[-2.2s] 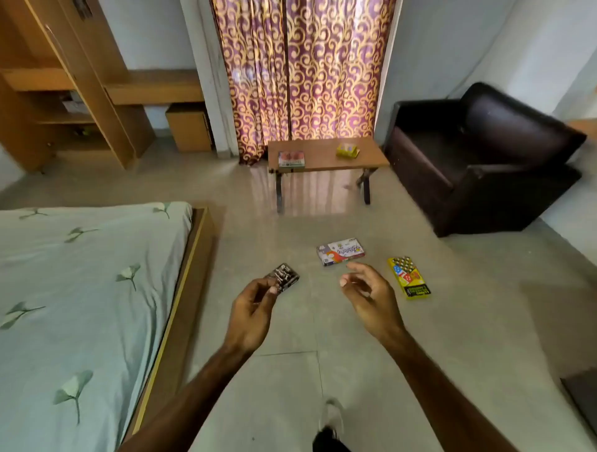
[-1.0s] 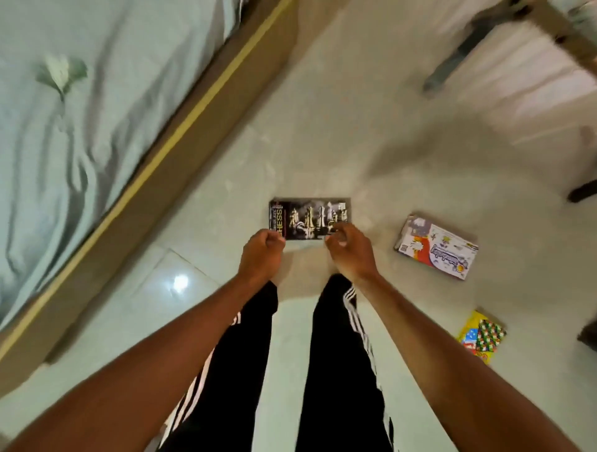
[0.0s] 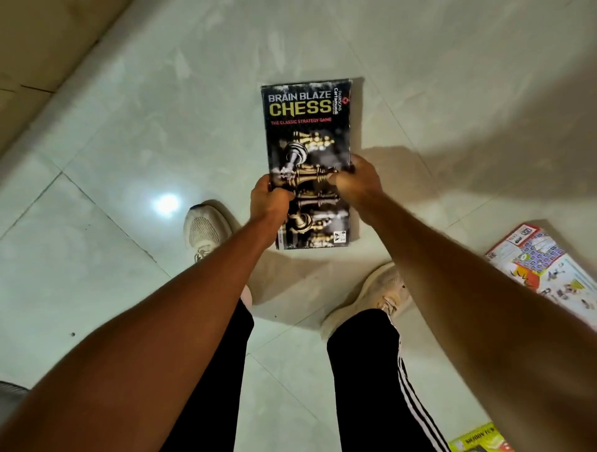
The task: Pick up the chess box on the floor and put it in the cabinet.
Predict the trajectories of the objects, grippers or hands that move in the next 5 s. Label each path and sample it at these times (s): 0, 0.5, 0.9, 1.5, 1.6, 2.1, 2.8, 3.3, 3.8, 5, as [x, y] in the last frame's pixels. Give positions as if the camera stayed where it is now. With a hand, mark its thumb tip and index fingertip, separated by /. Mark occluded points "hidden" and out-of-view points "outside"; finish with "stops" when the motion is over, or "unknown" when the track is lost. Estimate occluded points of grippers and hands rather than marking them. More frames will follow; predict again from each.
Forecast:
black chess box: [310, 168] outside hidden hidden hidden hidden hidden hidden hidden hidden
left hand: [287, 200]/[287, 180] [153, 182]/[166, 63] unknown
right hand: [331, 181]/[334, 160] [466, 112]/outside unknown

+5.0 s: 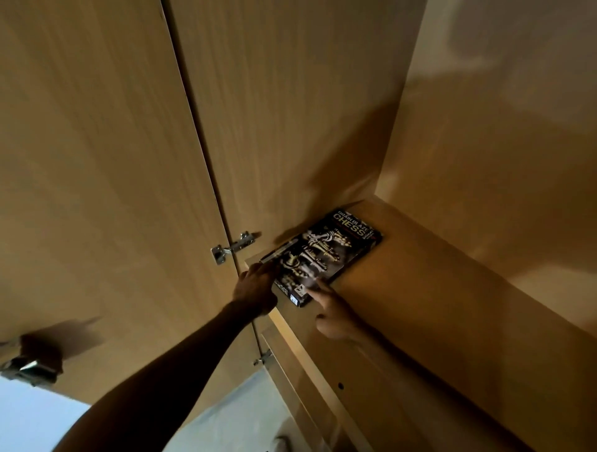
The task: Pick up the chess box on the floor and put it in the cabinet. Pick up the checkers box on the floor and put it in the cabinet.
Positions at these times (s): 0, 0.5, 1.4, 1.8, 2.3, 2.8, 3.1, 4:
black chess box: [322, 253] [318, 247] [235, 330] hidden hidden hidden hidden hidden
left hand: [264, 294]/[282, 263] [264, 289]/[272, 256] outside unknown
right hand: [321, 317]/[305, 284] [307, 309]/[293, 276] outside unknown

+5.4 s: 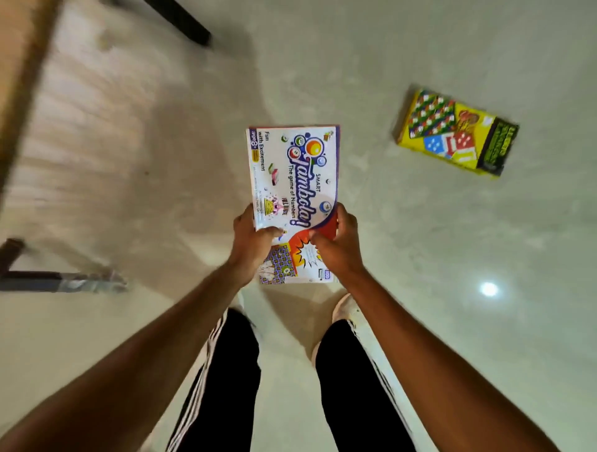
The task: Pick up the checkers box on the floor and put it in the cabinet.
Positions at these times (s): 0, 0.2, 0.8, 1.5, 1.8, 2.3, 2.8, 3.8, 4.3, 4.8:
white Tambola game box: [296, 205] [237, 256] hidden hidden hidden hidden hidden hidden hidden hidden
left hand: [282, 237]/[276, 213] [212, 319]/[199, 259] unknown
right hand: [307, 238]/[321, 210] [264, 333]/[290, 259] unknown

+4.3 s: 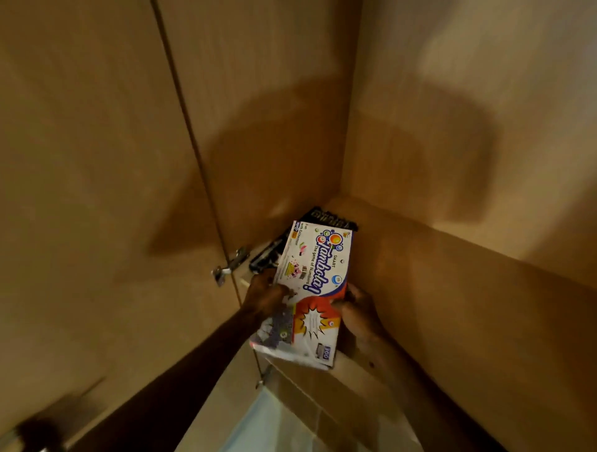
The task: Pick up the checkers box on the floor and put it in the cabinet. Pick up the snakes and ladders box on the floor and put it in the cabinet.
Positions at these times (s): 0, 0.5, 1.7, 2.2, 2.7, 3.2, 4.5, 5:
white Tambola game box: [308, 289] [317, 237] [290, 257] hidden hidden hidden hidden hidden
left hand: [291, 292]/[289, 274] [298, 281]/[278, 258] outside unknown
right hand: [328, 305]/[327, 283] [319, 281]/[316, 264] outside unknown

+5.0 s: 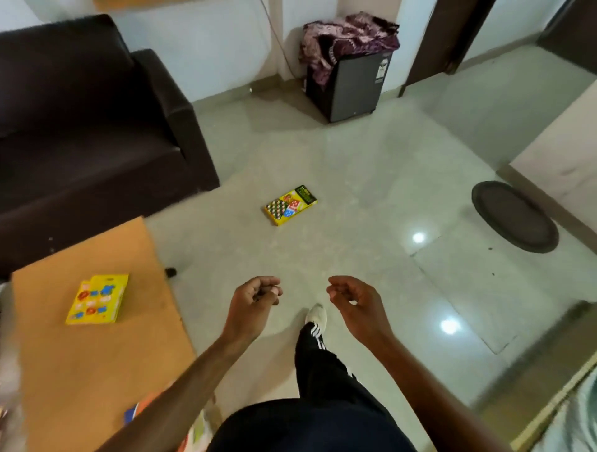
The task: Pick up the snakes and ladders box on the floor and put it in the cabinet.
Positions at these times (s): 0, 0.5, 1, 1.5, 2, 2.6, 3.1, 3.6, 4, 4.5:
yellow Ludo and Snakes & Ladders box: [289, 205] [289, 205] [289, 205] [290, 205] [285, 204] [257, 166] [239, 115] [270, 183] [327, 308] outside
left hand: [274, 294]/[281, 286] [272, 152]/[276, 144] [271, 151]/[274, 154] [283, 198]/[279, 196] [283, 201]/[281, 201] [262, 160]/[251, 158] [255, 100]/[231, 107] [314, 166]/[292, 186] [394, 282]/[382, 327] outside
right hand: [333, 295]/[328, 284] [313, 130]/[309, 128] [290, 155]/[287, 157] [293, 203]/[295, 205] [290, 199]/[295, 197] [270, 158]/[268, 156] [263, 97]/[249, 93] [280, 151]/[252, 151] [327, 256]/[296, 272] outside

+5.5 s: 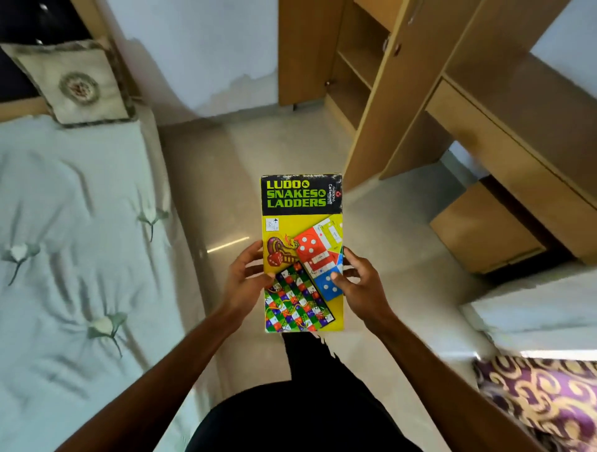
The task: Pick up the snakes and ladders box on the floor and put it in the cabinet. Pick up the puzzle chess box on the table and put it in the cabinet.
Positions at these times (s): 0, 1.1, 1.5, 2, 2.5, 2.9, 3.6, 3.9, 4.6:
yellow Ludo and Snakes & Ladders box: [303, 253] [290, 60] [333, 30] outside outside outside outside stops
left hand: [272, 278]/[269, 245] [271, 1]/outside outside outside outside outside outside outside outside
right hand: [335, 272]/[343, 248] [301, 18]/[309, 13] outside outside outside outside outside outside outside

